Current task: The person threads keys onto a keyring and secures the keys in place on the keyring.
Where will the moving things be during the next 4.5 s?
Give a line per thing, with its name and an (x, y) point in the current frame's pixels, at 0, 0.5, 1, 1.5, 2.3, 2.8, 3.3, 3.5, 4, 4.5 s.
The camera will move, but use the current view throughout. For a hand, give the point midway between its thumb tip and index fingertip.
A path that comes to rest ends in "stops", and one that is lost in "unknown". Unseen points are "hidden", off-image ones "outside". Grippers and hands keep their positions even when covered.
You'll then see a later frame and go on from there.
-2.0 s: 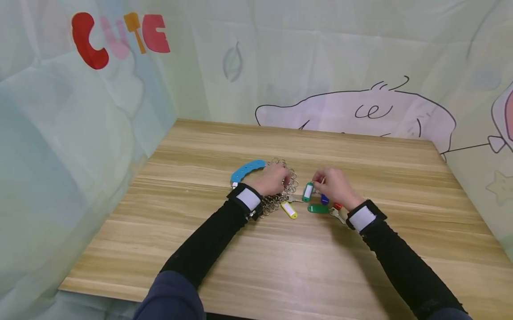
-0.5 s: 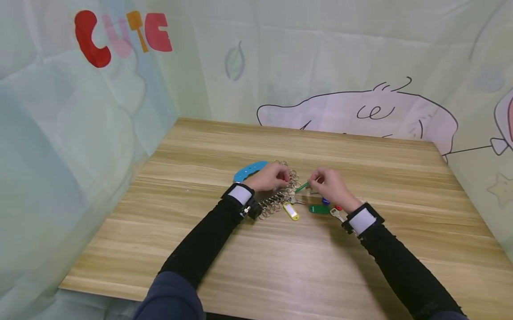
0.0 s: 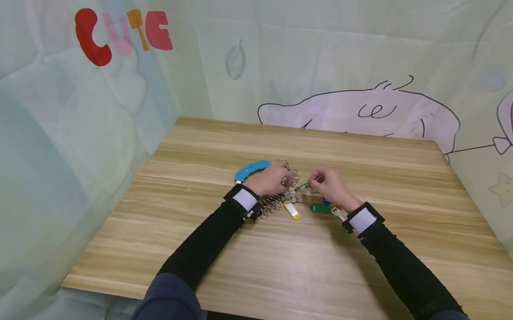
key with green tag: (303, 186) (305, 186) (311, 188) (306, 198) (307, 196) (305, 195) (300, 196) stops
right hand: (300, 181) (301, 180) (303, 178) (282, 189) (290, 185) (287, 183) (284, 186) (283, 187) (283, 187) (285, 183)

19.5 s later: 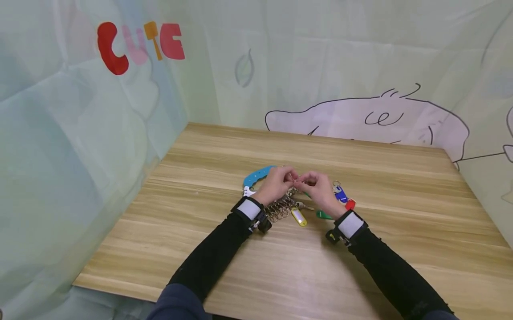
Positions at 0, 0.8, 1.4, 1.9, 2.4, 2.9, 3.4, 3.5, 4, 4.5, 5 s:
right hand: (286, 182) (286, 183) (286, 183) (286, 182) (287, 182) (286, 183) (295, 185) (297, 183) stops

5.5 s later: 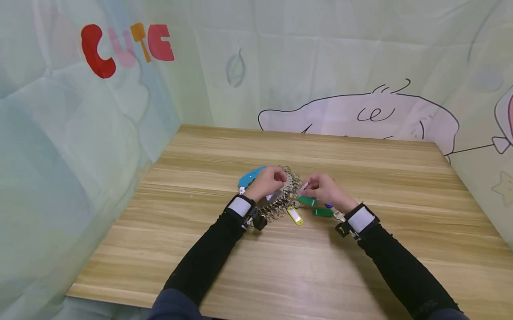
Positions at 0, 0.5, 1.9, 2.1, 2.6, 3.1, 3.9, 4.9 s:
key with green tag: (325, 213) (325, 213) (315, 198) (315, 190) (303, 194) (300, 195) stops
right hand: (291, 191) (298, 189) (314, 197) (305, 184) (282, 185) (280, 186) (280, 187) (284, 184)

